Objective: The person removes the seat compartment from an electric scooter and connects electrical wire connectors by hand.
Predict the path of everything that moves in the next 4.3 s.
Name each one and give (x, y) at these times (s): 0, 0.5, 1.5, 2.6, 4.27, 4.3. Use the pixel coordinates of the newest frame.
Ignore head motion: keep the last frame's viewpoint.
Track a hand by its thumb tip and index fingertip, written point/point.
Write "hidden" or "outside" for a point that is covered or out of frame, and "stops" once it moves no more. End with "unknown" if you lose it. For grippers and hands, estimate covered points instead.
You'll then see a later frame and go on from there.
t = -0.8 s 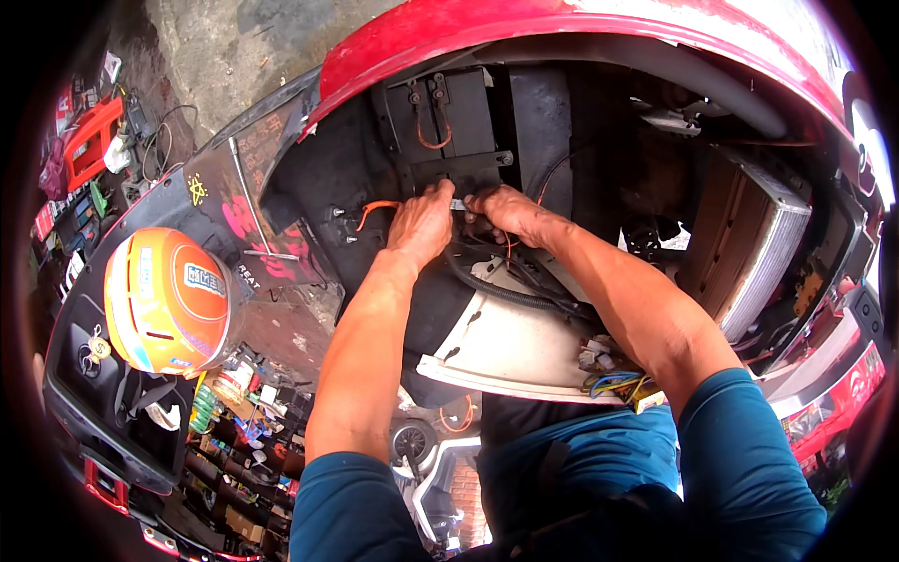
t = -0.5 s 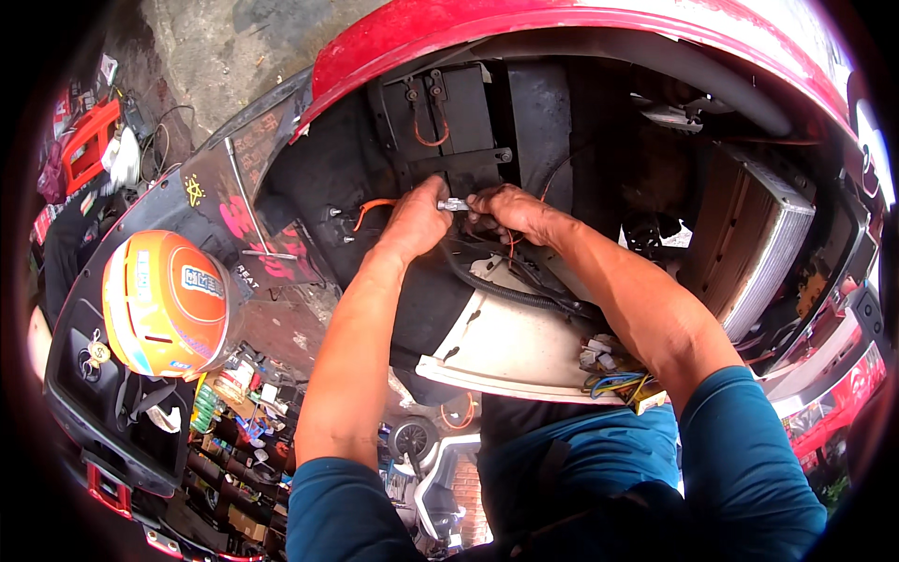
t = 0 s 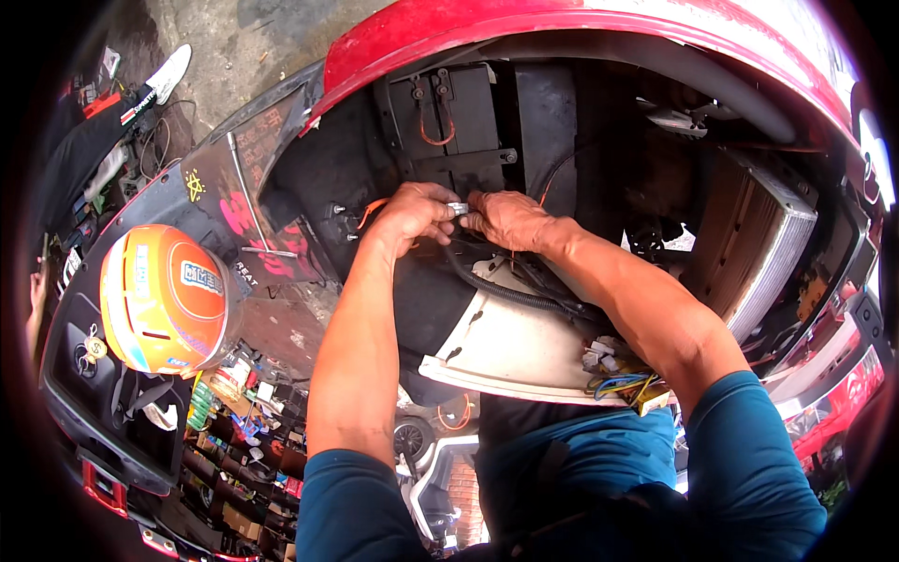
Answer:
small white wire connector: (458, 208) (458, 212) (469, 202) (463, 202) (464, 192) (463, 191)
right hand: (467, 213)/(477, 210) (472, 221)/(482, 211) (485, 207)/(490, 202) (478, 214)/(482, 203) (477, 198)/(485, 199) (477, 198)/(484, 198)

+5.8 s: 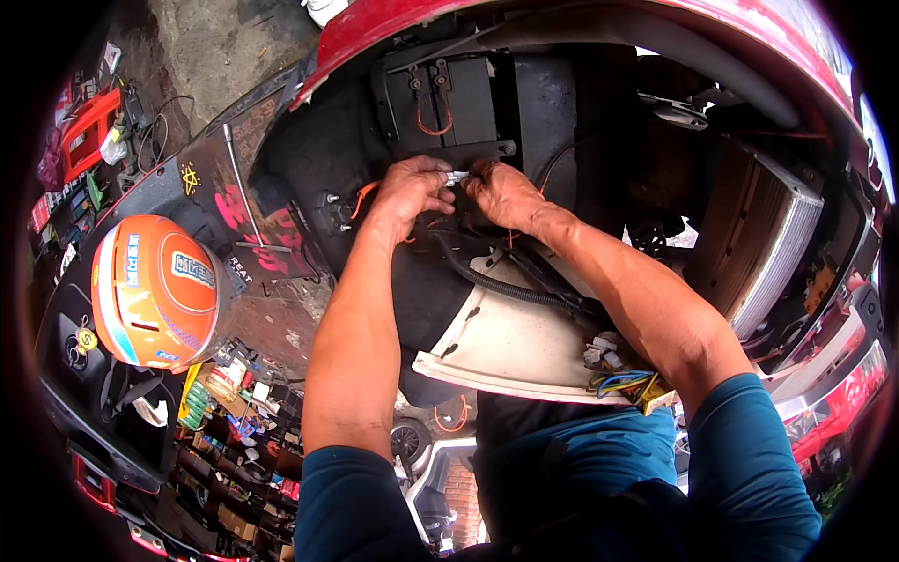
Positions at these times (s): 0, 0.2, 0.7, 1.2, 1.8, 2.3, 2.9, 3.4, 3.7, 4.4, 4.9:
right hand: (468, 181)/(475, 182) (467, 181)/(475, 183) (467, 182)/(476, 184) (464, 182)/(474, 183) (466, 182)/(476, 184) (464, 181)/(469, 184) (475, 187)/(478, 182) (475, 185)/(485, 182) (469, 179)/(477, 178) (464, 173)/(467, 185) (455, 164)/(454, 188)

